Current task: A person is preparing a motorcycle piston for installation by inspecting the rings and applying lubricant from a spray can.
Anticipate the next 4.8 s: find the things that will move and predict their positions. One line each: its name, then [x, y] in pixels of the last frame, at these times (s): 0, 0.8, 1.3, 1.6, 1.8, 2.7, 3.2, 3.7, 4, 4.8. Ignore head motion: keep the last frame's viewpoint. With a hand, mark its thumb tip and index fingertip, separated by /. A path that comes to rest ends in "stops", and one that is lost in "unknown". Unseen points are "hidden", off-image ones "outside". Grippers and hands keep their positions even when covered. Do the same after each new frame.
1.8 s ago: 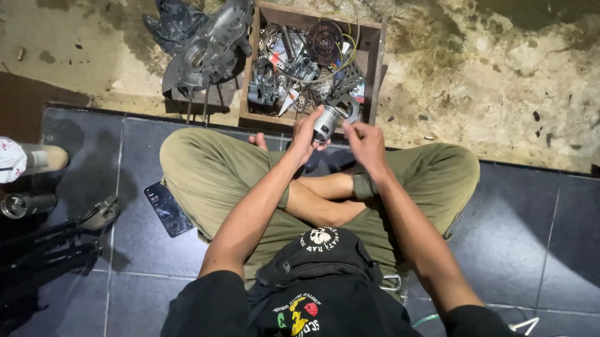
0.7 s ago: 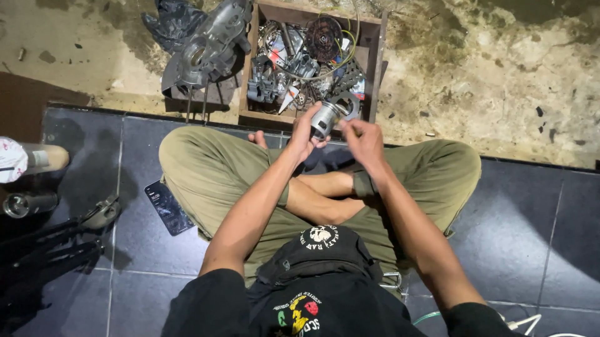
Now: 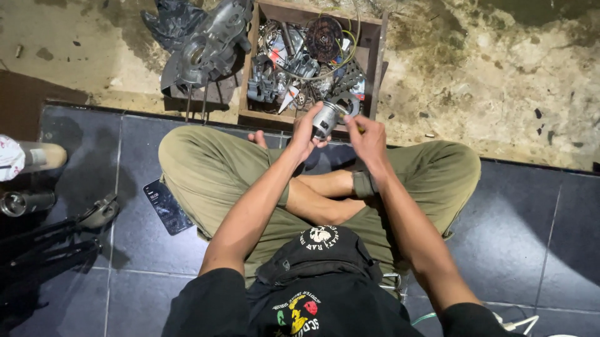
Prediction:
small yellow-handled tool: [352, 123] [349, 126] [347, 127] [347, 122] [345, 125] [226, 280] [372, 124] [351, 121] [353, 122] [349, 128]
left hand: [321, 100]/[323, 118] [324, 102]/[325, 120] [324, 101]/[324, 120] [323, 101]/[324, 121] [323, 101]/[323, 120] [325, 108]/[334, 124] [320, 98]/[327, 116] [327, 104]/[328, 121] [327, 105]/[329, 121] [328, 106]/[330, 116]
right hand: [348, 119]/[350, 133] [344, 124]/[345, 138] [342, 122]/[347, 139] [344, 119]/[348, 137] [341, 123]/[345, 140] [227, 294]/[218, 293] [354, 127]/[359, 124] [353, 123]/[350, 133] [354, 119]/[352, 133] [346, 127]/[346, 139]

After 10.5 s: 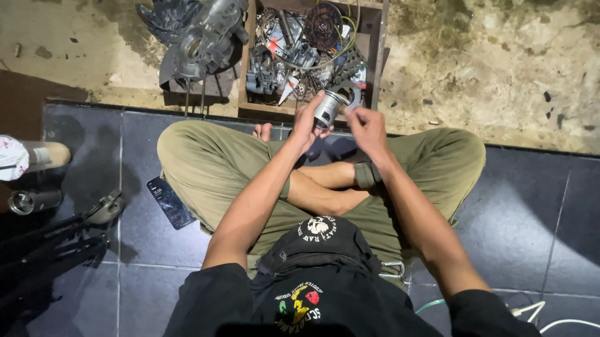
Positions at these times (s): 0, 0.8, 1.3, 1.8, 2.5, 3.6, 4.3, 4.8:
right hand: [348, 113]/[349, 126] [343, 115]/[348, 130] [351, 108]/[353, 126] [349, 111]/[351, 126] [349, 110]/[351, 126] [349, 108]/[352, 125] [351, 108]/[354, 125] [356, 102]/[358, 122]

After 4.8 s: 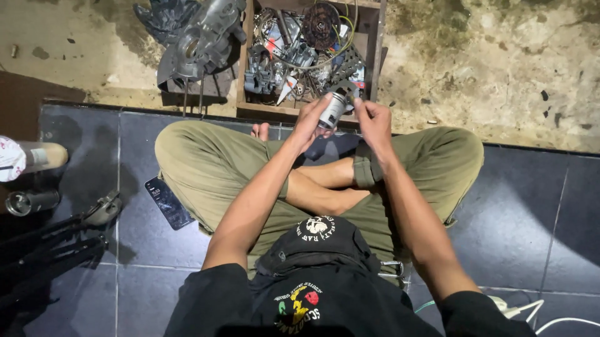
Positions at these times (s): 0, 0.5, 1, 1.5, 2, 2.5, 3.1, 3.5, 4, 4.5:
left hand: [331, 93]/[333, 106] [339, 104]/[333, 107] [348, 117]/[338, 117] [342, 107]/[333, 112] [341, 106]/[334, 112] [341, 105]/[333, 111] [346, 112]/[334, 114] [348, 112]/[336, 113] [349, 114]/[334, 107] [347, 114]/[331, 104]

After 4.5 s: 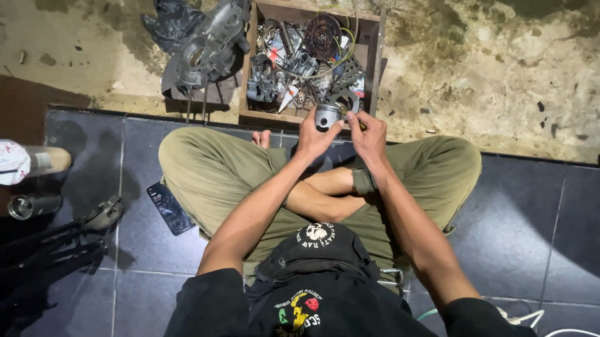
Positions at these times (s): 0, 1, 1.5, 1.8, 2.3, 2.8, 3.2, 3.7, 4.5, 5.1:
left hand: [346, 123]/[331, 113] [342, 121]/[324, 107] [340, 119]/[331, 102] [346, 118]/[338, 121] [345, 119]/[337, 113] [348, 123]/[336, 109] [345, 122]/[329, 101] [345, 124]/[326, 100] [342, 124]/[322, 98] [338, 125]/[321, 97]

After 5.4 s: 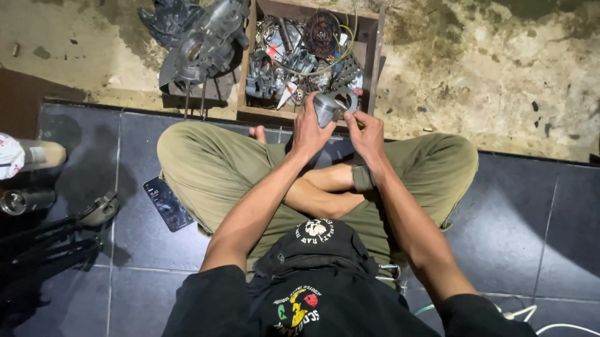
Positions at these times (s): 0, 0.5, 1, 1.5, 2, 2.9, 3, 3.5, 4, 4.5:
left hand: [334, 121]/[318, 92] [334, 122]/[318, 92] [334, 122]/[318, 92] [334, 123]/[318, 93] [334, 120]/[317, 92] [333, 120]/[316, 93] [335, 121]/[318, 93] [341, 117]/[319, 92] [351, 119]/[333, 103] [341, 123]/[326, 108]

